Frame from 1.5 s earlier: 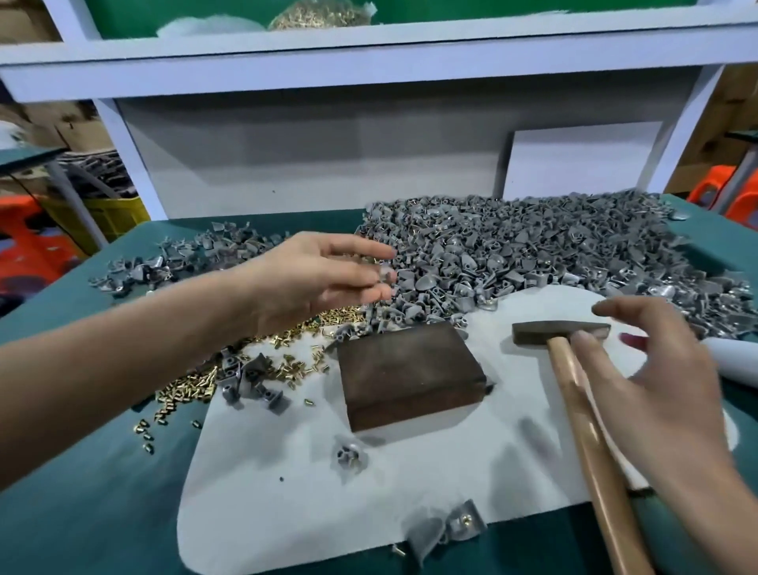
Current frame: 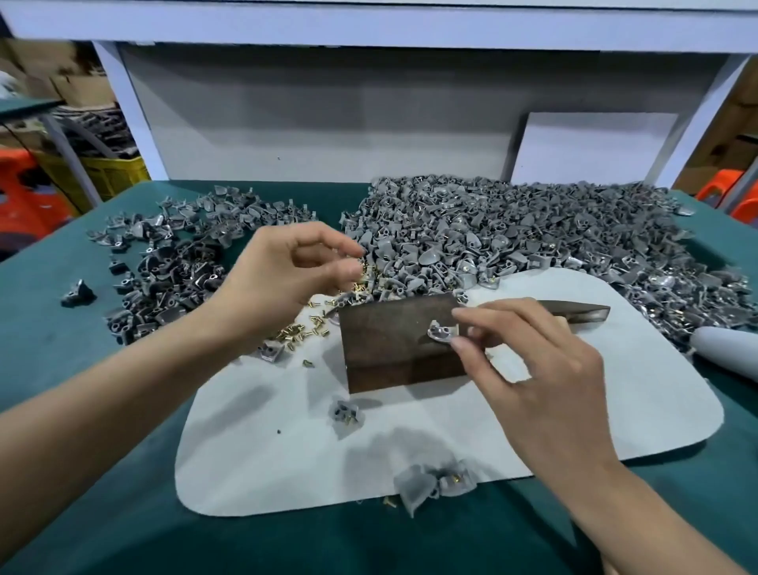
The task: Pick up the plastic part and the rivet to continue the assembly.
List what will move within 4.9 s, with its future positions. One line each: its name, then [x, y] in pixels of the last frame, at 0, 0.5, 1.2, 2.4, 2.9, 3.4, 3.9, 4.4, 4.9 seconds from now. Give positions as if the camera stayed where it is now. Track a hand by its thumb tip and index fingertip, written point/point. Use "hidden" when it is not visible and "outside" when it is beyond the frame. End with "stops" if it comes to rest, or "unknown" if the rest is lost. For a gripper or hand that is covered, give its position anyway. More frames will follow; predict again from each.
gray plastic part: [442, 332] [444, 332] [422, 336] [419, 327] stops
small brass rivet: hidden [491, 326] [429, 331] stops
left hand: [366, 274]/[365, 259] [450, 333]/[446, 299] [419, 312]/[420, 308] [431, 342]/[424, 300] [432, 339]/[429, 305] [431, 337]/[431, 304] stops
right hand: [453, 336]/[457, 317] [481, 334]/[496, 333] [423, 337]/[432, 336] [415, 353]/[427, 332] [433, 332]/[428, 330] [409, 341]/[425, 329] [412, 341]/[426, 329] [427, 345]/[429, 332] [430, 342]/[427, 334]

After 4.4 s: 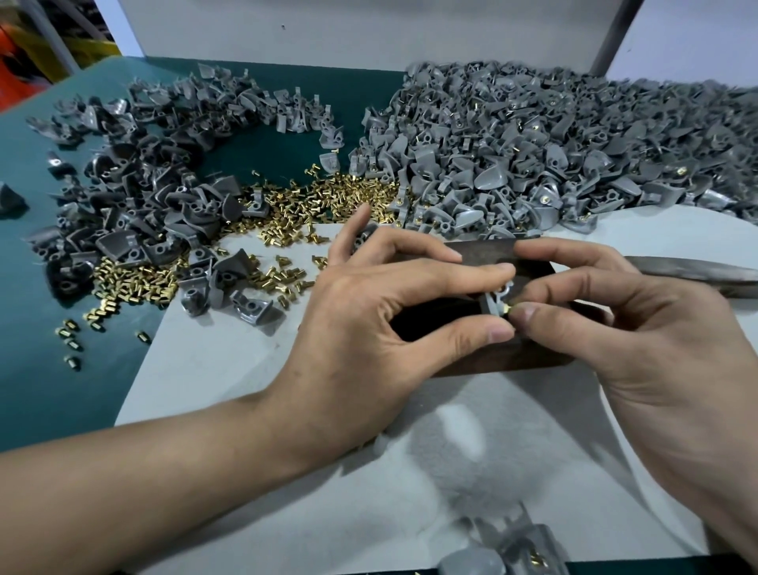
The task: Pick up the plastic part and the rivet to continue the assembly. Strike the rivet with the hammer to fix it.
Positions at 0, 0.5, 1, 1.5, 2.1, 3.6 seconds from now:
wooden-handled hammer: [687, 273] [687, 273] [687, 273] [687, 273] [687, 273] [713, 368]
small brass rivet: [506, 308] [506, 309] [508, 309] [507, 310] [504, 308] [492, 302]
left hand: [521, 321]/[518, 250] [520, 322]/[521, 252] [520, 320]/[521, 253] [522, 323]/[524, 255] [523, 327]/[521, 262] [474, 304]/[463, 317]
right hand: [505, 332]/[507, 307] [515, 330]/[504, 310] [521, 323]/[500, 305] [518, 320]/[497, 302] [527, 332]/[503, 310] [641, 323]/[626, 371]

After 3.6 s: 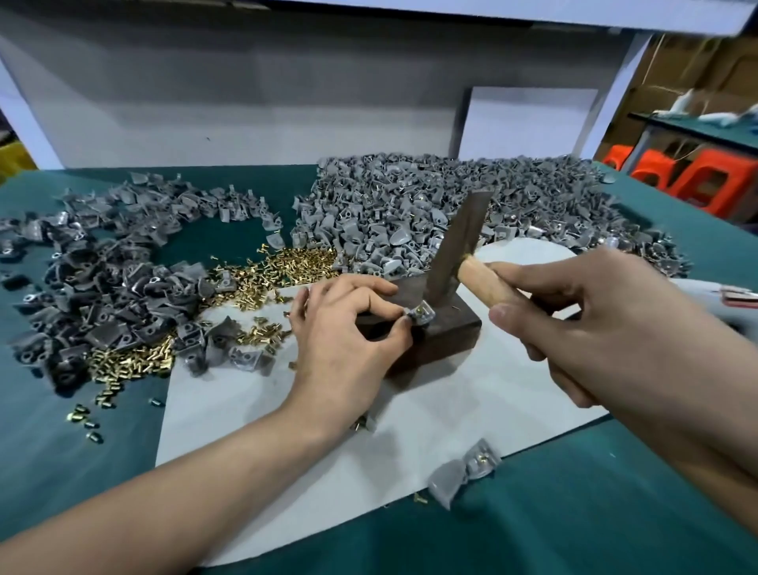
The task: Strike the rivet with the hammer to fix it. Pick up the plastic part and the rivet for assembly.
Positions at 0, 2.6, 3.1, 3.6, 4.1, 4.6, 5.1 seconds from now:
wooden-handled hammer: [521, 311] hidden hidden [494, 319] [560, 360] [551, 378] [549, 375]
small brass rivet: [420, 312] [418, 297] [418, 300] [416, 311] hidden hidden hidden
left hand: [410, 317]/[406, 323] [416, 309]/[418, 293] [414, 311]/[418, 305] [412, 312]/[399, 314] [279, 196]/[275, 196] [190, 252]/[188, 260] [264, 229]/[275, 211]

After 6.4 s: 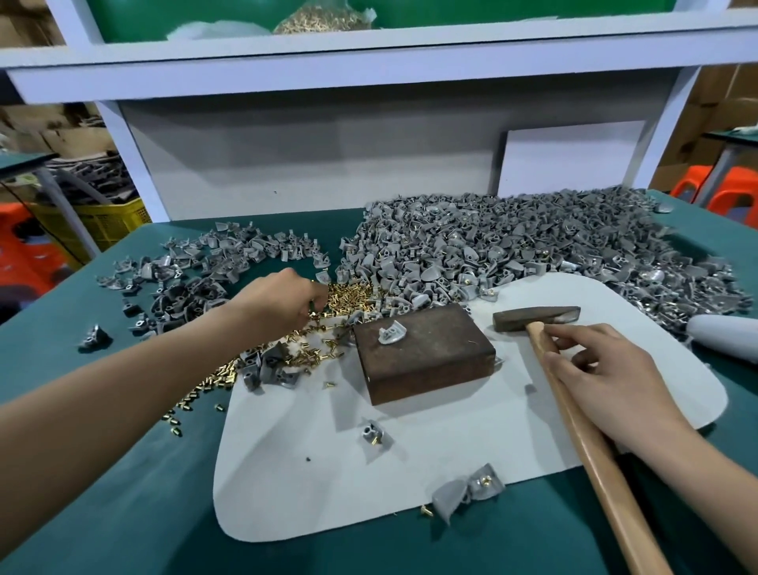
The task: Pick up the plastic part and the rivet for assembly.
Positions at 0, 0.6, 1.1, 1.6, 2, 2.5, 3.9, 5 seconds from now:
gray plastic part: [392, 333] [392, 333] [392, 333] [392, 333] [394, 332] hidden [403, 347] [399, 340]
small brass rivet: hidden [391, 292] [381, 287] hidden hidden hidden [402, 334] [405, 339]
left hand: [298, 306]/[318, 307] [385, 306]/[392, 289] [359, 304]/[362, 271] [415, 283]/[411, 266] [389, 341]/[384, 329] [405, 341]/[397, 324] [399, 342]/[399, 337] [402, 348]/[398, 335]
right hand: [546, 351]/[538, 327] [391, 303]/[378, 284] [380, 291]/[380, 277] [394, 316]/[398, 291] [403, 322]/[395, 306] [392, 332]/[388, 327] [401, 331]/[400, 332] [397, 336]/[402, 340]

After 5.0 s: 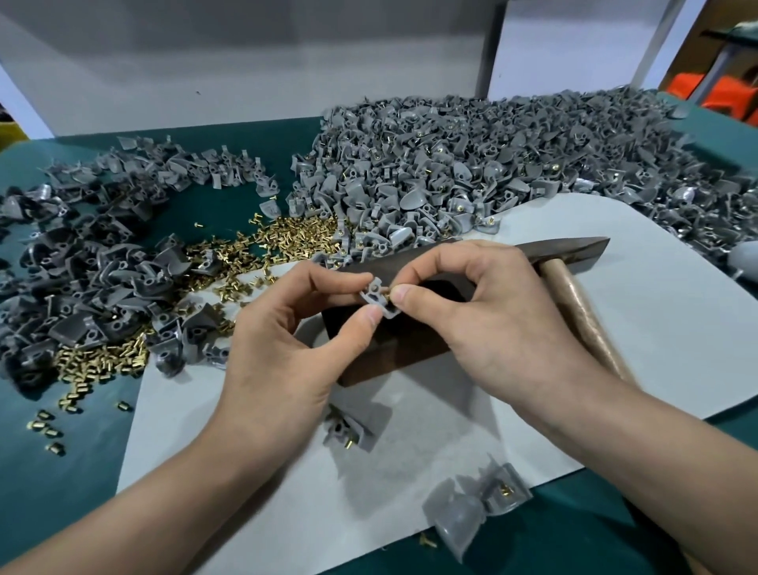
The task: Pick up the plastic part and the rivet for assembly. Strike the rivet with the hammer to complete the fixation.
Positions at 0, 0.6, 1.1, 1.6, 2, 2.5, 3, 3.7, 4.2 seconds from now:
wooden-handled hammer: [592, 332] [592, 332] [592, 332] [592, 332] [592, 332] [592, 332] [592, 332] [659, 316] [487, 322]
left hand: [384, 313]/[378, 293] [385, 315]/[377, 290] [385, 317]/[381, 289] [384, 318]/[378, 291] [385, 319]/[378, 294] [386, 317]/[382, 293] [386, 313]/[382, 293] [373, 309]/[371, 310] [371, 312]/[371, 319]
right hand: [375, 291]/[384, 298] [381, 290]/[391, 302] [381, 291]/[396, 302] [380, 293]/[391, 301] [380, 296]/[391, 302] [395, 282]/[386, 295] [467, 263]/[519, 259] [585, 302]/[568, 286] [405, 224]/[424, 255]

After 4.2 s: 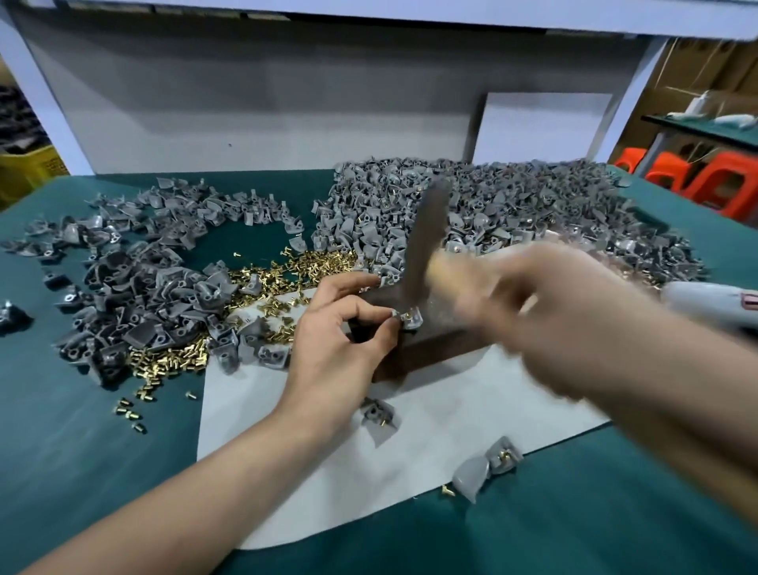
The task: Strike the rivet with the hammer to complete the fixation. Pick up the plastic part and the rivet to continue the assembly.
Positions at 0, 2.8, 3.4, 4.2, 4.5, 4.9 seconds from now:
wooden-handled hammer: [497, 308] [560, 370] stops
small brass rivet: hidden hidden hidden hidden [470, 229] [473, 258]
left hand: [395, 324]/[399, 326] [222, 259]/[232, 264] [421, 283]/[423, 265] [290, 273]/[293, 289] [448, 228]/[463, 230] [438, 276]/[422, 259]
right hand: [446, 251]/[450, 273] [581, 335]/[565, 345] [555, 340]/[542, 357] [553, 316]/[541, 305] [481, 242]/[456, 250] [467, 265]/[477, 260]

